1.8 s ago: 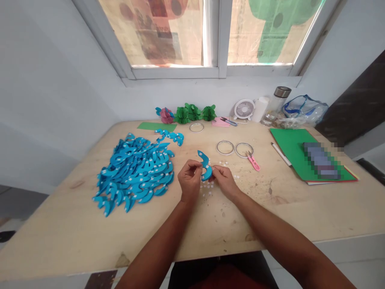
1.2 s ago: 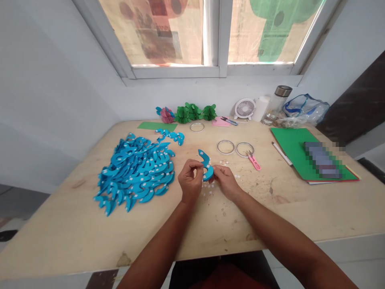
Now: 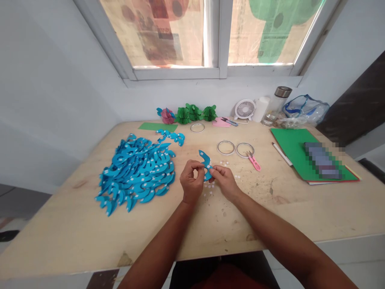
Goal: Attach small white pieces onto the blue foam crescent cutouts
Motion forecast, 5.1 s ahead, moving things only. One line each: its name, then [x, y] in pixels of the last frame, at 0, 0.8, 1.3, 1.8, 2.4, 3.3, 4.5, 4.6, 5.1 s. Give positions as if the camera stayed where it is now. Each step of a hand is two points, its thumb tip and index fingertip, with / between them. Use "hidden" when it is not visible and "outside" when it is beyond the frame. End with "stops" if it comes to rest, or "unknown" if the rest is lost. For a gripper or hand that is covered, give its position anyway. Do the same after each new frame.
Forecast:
blue double-crescent cutout with white dots: [207, 165] [207, 165] [210, 161] [212, 157] [212, 157] [206, 162] [202, 167] stops
left hand: [203, 169]/[204, 169] [204, 166]/[203, 166] [203, 163]/[203, 163] [212, 173]/[212, 166] [210, 170]/[210, 168] [202, 162]/[204, 159] [196, 158]/[201, 161] [201, 161]/[204, 164] [206, 166]/[205, 170]
right hand: [210, 169]/[209, 178] [210, 169]/[209, 177] [214, 166]/[213, 175] [217, 164]/[216, 170] [216, 164]/[215, 173] [211, 169]/[210, 176] [206, 173]/[209, 182] [207, 172]/[211, 180] [209, 170]/[209, 177]

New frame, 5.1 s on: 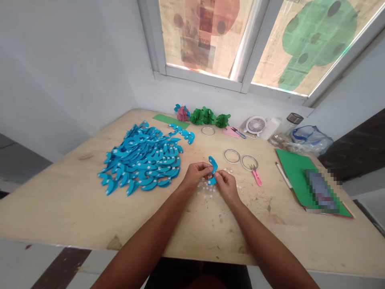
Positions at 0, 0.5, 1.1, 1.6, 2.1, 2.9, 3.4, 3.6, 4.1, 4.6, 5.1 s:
blue double-crescent cutout with white dots: [213, 171] [214, 173] [218, 179] [215, 182] [214, 184] [213, 185] [216, 181] stops

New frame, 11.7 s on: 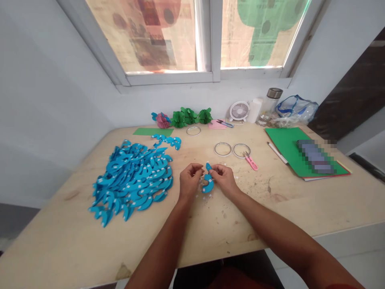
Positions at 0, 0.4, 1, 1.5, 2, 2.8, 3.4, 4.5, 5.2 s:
left hand: [202, 170]/[203, 169] [200, 168]/[202, 169] [210, 170]/[210, 167] [209, 170]/[210, 167] [209, 171]/[211, 168] [209, 172]/[211, 168] [208, 171]/[210, 167] [207, 172]/[211, 167] [209, 172]/[212, 164]

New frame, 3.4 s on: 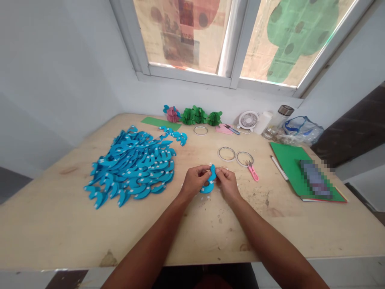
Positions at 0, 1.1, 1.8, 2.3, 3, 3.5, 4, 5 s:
blue double-crescent cutout with white dots: [211, 179] [213, 179] [214, 177] [214, 175] [212, 173] [214, 173] [211, 169] [212, 169]
right hand: [216, 170]/[214, 178] [215, 172]/[210, 171] [216, 171]/[212, 173] [219, 168]/[216, 172] [219, 168]/[214, 171] [217, 170]/[216, 172] [220, 170]/[218, 168] [214, 174]/[215, 175]

